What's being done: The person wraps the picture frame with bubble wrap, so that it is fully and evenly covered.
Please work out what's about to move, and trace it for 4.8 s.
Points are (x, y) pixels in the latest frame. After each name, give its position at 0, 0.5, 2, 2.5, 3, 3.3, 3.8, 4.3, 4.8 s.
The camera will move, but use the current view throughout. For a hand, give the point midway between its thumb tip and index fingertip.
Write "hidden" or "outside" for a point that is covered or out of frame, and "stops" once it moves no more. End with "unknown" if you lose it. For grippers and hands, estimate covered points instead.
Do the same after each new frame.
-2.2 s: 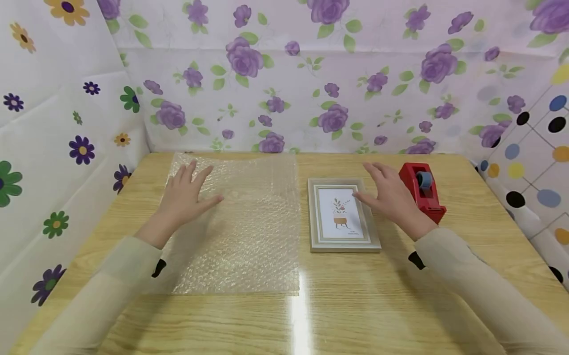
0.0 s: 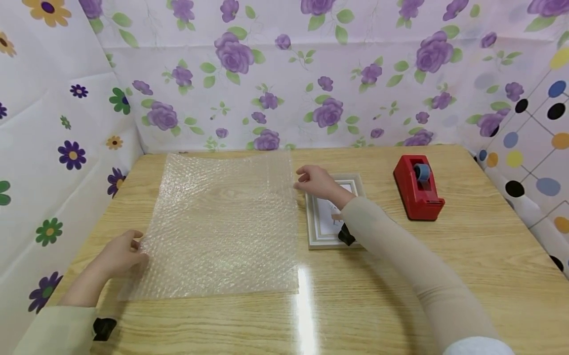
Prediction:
clear bubble wrap sheet: (225, 219) (225, 220) (234, 221) (236, 221) (239, 217) (240, 217) (239, 220) stops
left hand: (145, 241) (147, 242) (155, 227) (159, 214) (163, 204) (165, 202) (151, 208) (144, 214) (150, 220)
right hand: (292, 179) (290, 175) (305, 194) (309, 204) (317, 188) (322, 188) (326, 197) (329, 204) (332, 211)

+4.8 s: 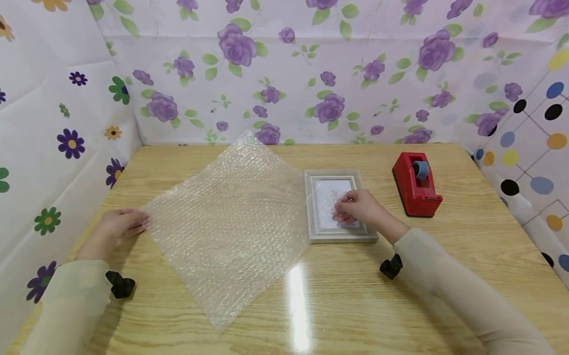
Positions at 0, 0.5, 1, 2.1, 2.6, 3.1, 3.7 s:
picture frame with plant print: (339, 205) (339, 205) (339, 205) (339, 204) (340, 205) (346, 208) (355, 207)
right hand: (332, 206) (349, 194) (364, 197) (360, 204) (360, 202) (367, 205) (377, 200)

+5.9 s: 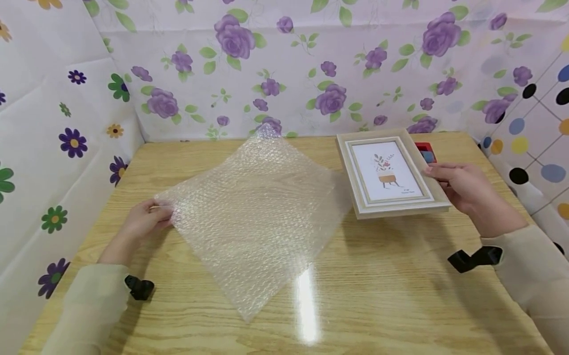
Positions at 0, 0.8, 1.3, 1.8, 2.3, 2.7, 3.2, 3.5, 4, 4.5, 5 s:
clear bubble wrap sheet: (259, 206) (270, 204) (277, 204) (286, 205) (294, 203) stops
picture frame with plant print: (388, 173) (387, 171) (386, 175) (359, 176) (333, 182) (324, 185) (320, 186) (313, 189) (306, 190) (304, 193) (303, 195)
left hand: (173, 208) (184, 205) (191, 203) (198, 203) (205, 203) stops
right hand: (414, 166) (413, 165) (411, 166) (384, 167) (357, 173) (347, 178) (342, 182) (335, 186) (330, 189) (327, 190) (327, 193)

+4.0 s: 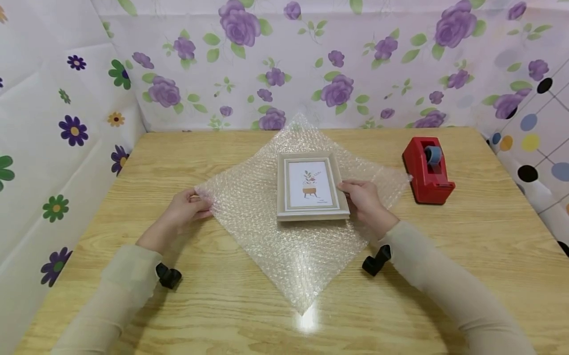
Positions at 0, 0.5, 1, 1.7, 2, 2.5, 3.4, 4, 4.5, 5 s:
clear bubble wrap sheet: (300, 199) (301, 199) (301, 199) (300, 199) (300, 199) (300, 199) (302, 202) (307, 216) stops
picture frame with plant print: (310, 184) (308, 187) (307, 189) (312, 214) stops
left hand: (211, 199) (211, 199) (210, 199) (219, 189) (252, 222) (258, 248) (262, 252) (255, 272) (251, 264) (254, 248)
right hand: (334, 184) (331, 184) (331, 188) (332, 196) (332, 225) (337, 250) (343, 249) (347, 274) (350, 276) (352, 257)

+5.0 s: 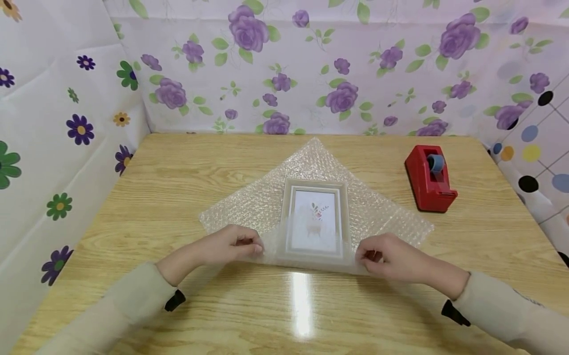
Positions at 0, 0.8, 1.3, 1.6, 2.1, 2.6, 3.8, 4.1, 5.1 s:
left hand: (258, 251) (260, 244) (262, 244) (261, 244) (267, 230) (295, 258) stops
right hand: (355, 261) (352, 244) (336, 241) (324, 258) (323, 257) (320, 255) (317, 152) (316, 150) (310, 157)

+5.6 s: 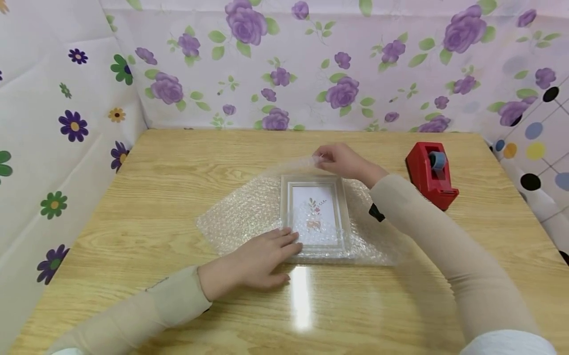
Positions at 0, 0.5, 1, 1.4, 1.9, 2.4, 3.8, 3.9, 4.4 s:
left hand: (293, 259) (292, 259) (292, 258) (293, 258) (293, 255) (292, 250) (206, 211) (208, 214) (222, 223)
right hand: (312, 164) (314, 183) (315, 192) (315, 198) (307, 216) (307, 227) (307, 222) stops

